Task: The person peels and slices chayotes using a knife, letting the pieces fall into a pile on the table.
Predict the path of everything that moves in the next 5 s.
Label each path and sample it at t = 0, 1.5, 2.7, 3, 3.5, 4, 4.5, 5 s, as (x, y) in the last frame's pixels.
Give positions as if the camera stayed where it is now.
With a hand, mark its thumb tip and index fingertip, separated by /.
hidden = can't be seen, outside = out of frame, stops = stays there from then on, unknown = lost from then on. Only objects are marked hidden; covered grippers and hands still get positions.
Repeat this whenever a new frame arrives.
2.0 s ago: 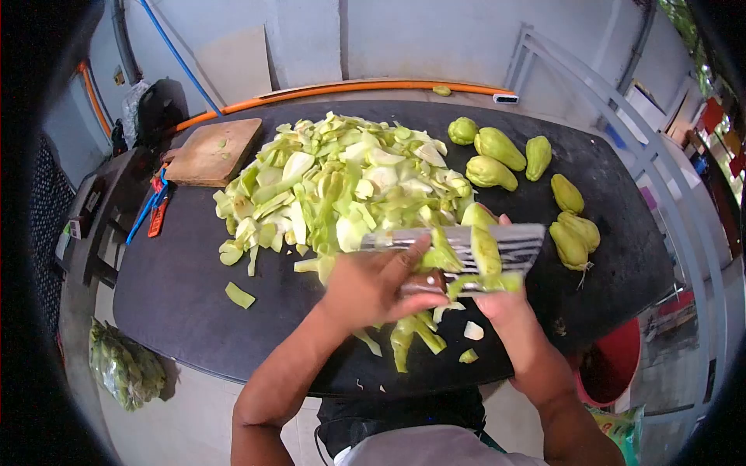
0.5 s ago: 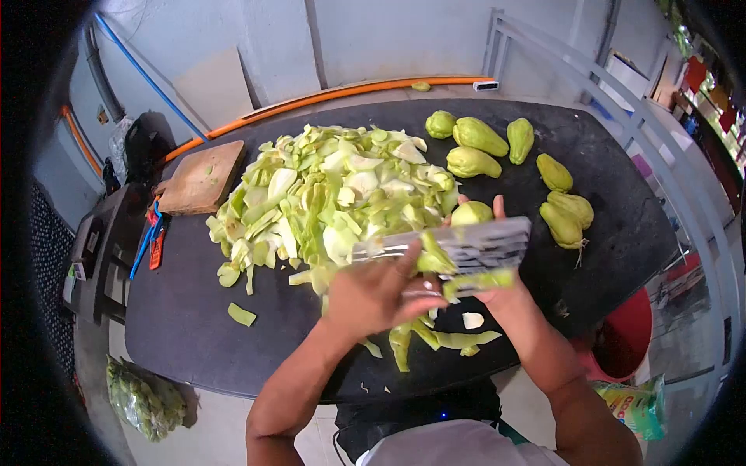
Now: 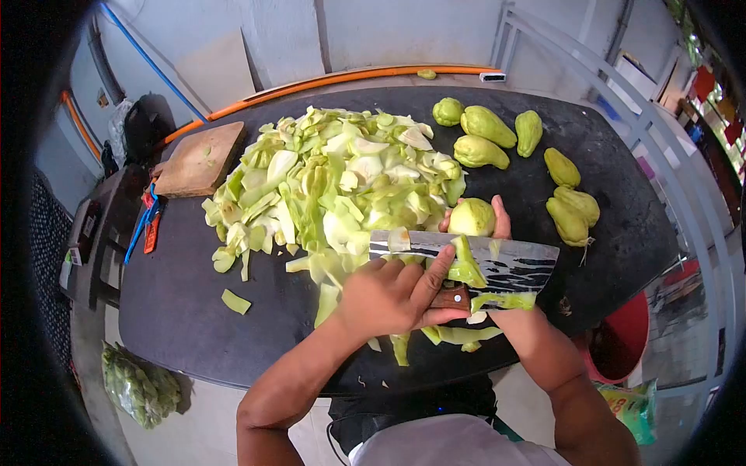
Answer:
striped cleaver with wooden handle: (472, 268) (412, 199) (447, 239) (459, 251) (410, 195) (443, 210) (409, 183) (404, 192)
peeled chayote: (472, 219) (467, 234) (462, 207) (462, 211) (463, 226) (453, 234) (474, 207) (461, 207)
left hand: (451, 310)/(448, 246) (394, 254)/(367, 205) (428, 291)/(411, 223) (432, 303)/(420, 232) (390, 234)/(370, 214) (411, 245)/(395, 232) (379, 232)/(364, 233) (404, 251)/(393, 265)
right hand: (501, 201)/(459, 208) (502, 202)/(451, 200) (490, 204)/(453, 193) (489, 200)/(452, 204) (484, 197)/(463, 195) (448, 218)/(458, 207) (494, 174)/(464, 178) (481, 171)/(465, 180)

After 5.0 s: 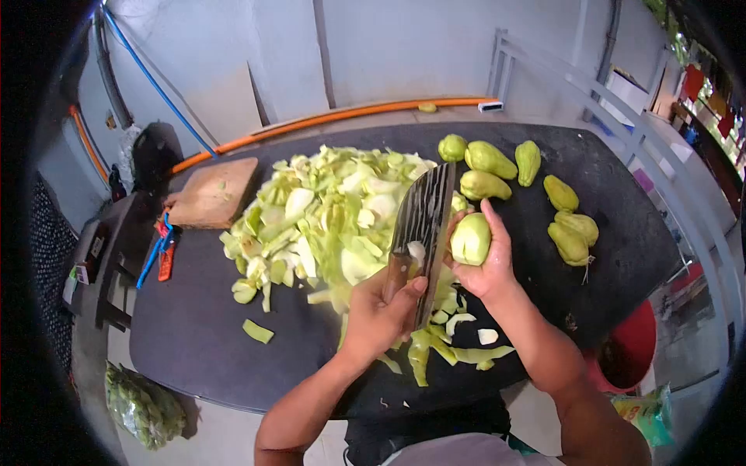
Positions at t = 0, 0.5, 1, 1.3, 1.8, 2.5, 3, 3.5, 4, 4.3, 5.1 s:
striped cleaver with wooden handle: (422, 228) (440, 241) (439, 241) (440, 242) (435, 250) (438, 249) (440, 246) (444, 250) (443, 251) (446, 252) (433, 240)
peeled chayote: (471, 239) (476, 244) (474, 246) (473, 247) (470, 252) (473, 253) (471, 253) (478, 263) (470, 264) (473, 266) (462, 253)
left hand: (424, 280)/(415, 293) (438, 292)/(437, 293) (435, 292)/(434, 292) (434, 294)/(431, 295) (434, 296)/(428, 307) (438, 293)/(438, 303) (443, 293)/(439, 301) (440, 302)/(434, 307) (445, 307)/(442, 309) (448, 310)/(443, 311) (436, 301)/(430, 299)
right hand: (487, 205)/(473, 215) (495, 204)/(477, 216) (491, 207)/(475, 216) (490, 207)/(464, 212) (468, 215)/(448, 205) (454, 227)/(451, 220) (458, 219)/(452, 218) (464, 240)/(457, 232) (449, 234)/(445, 229) (445, 245)/(441, 235) (476, 212)/(469, 214)

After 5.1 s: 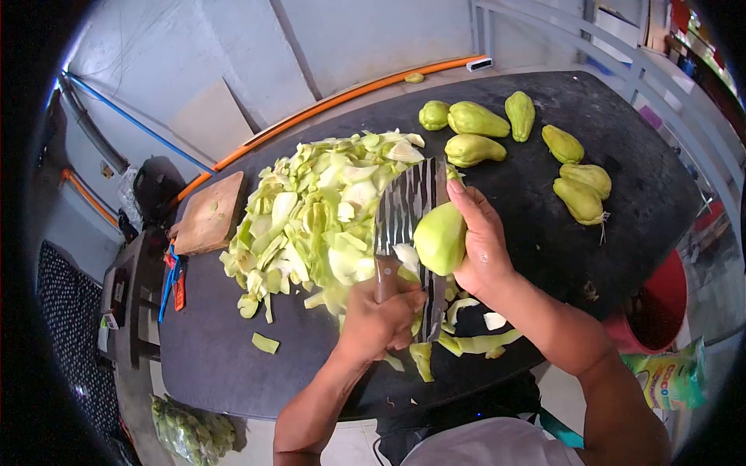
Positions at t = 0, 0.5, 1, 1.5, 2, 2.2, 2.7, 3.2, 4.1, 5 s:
striped cleaver with wooden handle: (408, 227) (421, 245) (421, 238) (419, 243) (418, 240) (418, 238) (424, 238) (422, 194) (397, 233) (394, 232)
peeled chayote: (441, 238) (448, 259) (443, 255) (444, 258) (446, 257) (443, 256) (436, 264) (441, 239) (457, 224) (443, 233)
left hand: (420, 295)/(416, 293) (429, 304)/(426, 304) (430, 303)/(429, 305) (435, 304)/(430, 308) (432, 306)/(431, 306) (430, 306)/(429, 307) (435, 302)/(427, 312) (430, 255)/(417, 246) (399, 277)/(398, 294) (397, 274)/(401, 291)
right hand: (448, 188)/(444, 191) (415, 229)/(414, 221) (418, 226)/(414, 219) (419, 242)/(418, 236) (423, 236)/(418, 226) (426, 231)/(417, 220) (416, 238)/(414, 232) (427, 194)/(420, 186) (469, 170)/(445, 181) (453, 170)/(412, 184)

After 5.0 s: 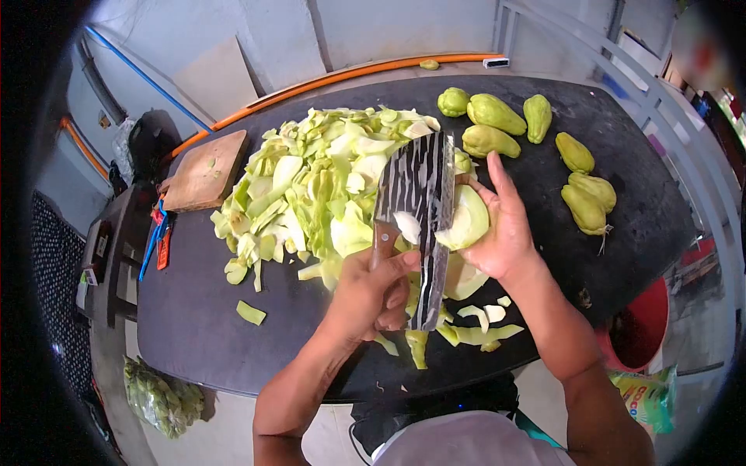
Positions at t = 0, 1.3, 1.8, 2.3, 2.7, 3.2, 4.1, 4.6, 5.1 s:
striped cleaver with wooden handle: (414, 210) (392, 195) (412, 207) (413, 206) (412, 207) (502, 249) (512, 246) (363, 182) (347, 168)
peeled chayote: (465, 218) (465, 219) (462, 230) (449, 241) (446, 246) (484, 216) (469, 232) (509, 200) (640, 317)
left hand: (412, 253)/(413, 272) (387, 239)/(387, 253) (405, 249)/(403, 264) (415, 245)/(413, 257) (409, 239)/(408, 243) (449, 304)/(458, 259) (460, 305)/(460, 255) (369, 250)/(366, 221) (353, 239)/(345, 208)
right hand: (486, 155)/(439, 163) (514, 157)/(450, 182) (499, 163)/(440, 190) (460, 181)/(420, 188) (458, 176)/(411, 198) (549, 188)/(493, 191) (528, 202)/(482, 226) (552, 149)/(502, 144) (665, 299)/(653, 296)

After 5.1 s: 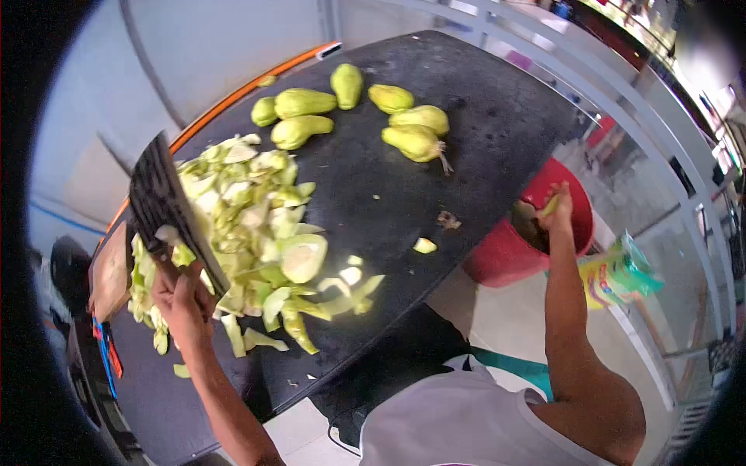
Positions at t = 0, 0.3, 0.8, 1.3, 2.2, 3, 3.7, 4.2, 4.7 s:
striped cleaver with wooden handle: (167, 216) (167, 224) (167, 225) (169, 226) (170, 233) (222, 223) (239, 217) (205, 213) (209, 225)
peeled chayote half: (303, 257) (303, 257) (301, 263) (299, 135) (282, 172) (271, 202) (267, 234) (261, 210) (264, 210)
left hand: (192, 266)/(181, 246) (179, 256)/(181, 250) (185, 258)/(188, 254) (187, 256)/(195, 271) (187, 258)/(194, 276) (236, 266)/(240, 274) (256, 265)/(257, 276) (220, 253)/(228, 265) (222, 259)/(225, 269)
right hand: (565, 180)/(551, 183) (542, 121)/(550, 107) (312, 283)/(287, 245) (276, 124)/(280, 131) (274, 127)/(256, 151) (255, 140)/(241, 181) (237, 157)/(218, 185) (258, 148)/(239, 186) (260, 138)/(237, 189)

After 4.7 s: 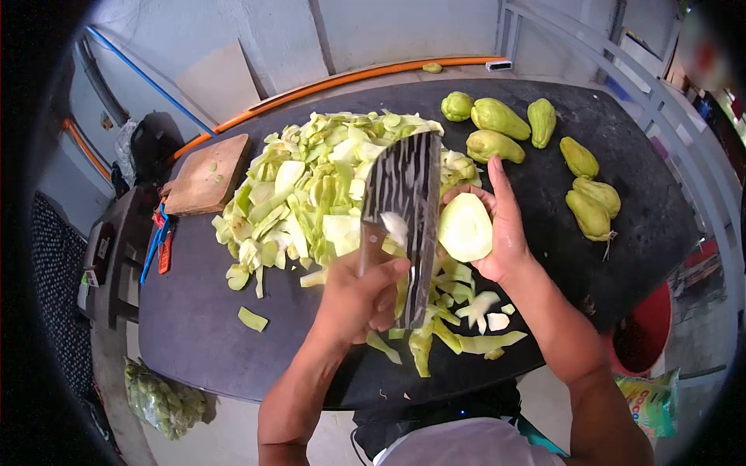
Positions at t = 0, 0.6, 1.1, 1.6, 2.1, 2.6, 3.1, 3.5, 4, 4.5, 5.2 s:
striped cleaver with wooden handle: (401, 214) (412, 217) (414, 219) (414, 219) (421, 222) (420, 221) (428, 224) (432, 227) (436, 219) (502, 253) (519, 269)
peeled chayote half: (465, 227) (466, 233) (473, 226) (477, 225) (469, 232) (466, 232) (471, 231) (468, 241) (459, 246) (482, 224) (485, 232)
left hand: (402, 260)/(397, 270) (412, 269)/(407, 278) (410, 275)/(405, 281) (409, 280)/(401, 283) (419, 277)/(410, 286) (423, 278)/(410, 288) (425, 284)/(412, 290) (428, 284)/(415, 292) (440, 282)/(426, 291) (444, 315)/(446, 266) (452, 321)/(457, 271)
right hand: (502, 156)/(450, 192) (495, 155)/(445, 196) (505, 153)/(454, 192) (510, 151)/(458, 192) (487, 163)/(440, 172) (474, 173)/(436, 179) (483, 169)/(443, 177) (481, 176)/(435, 179) (478, 183)/(436, 186) (549, 192)/(493, 202) (551, 196)/(500, 195)

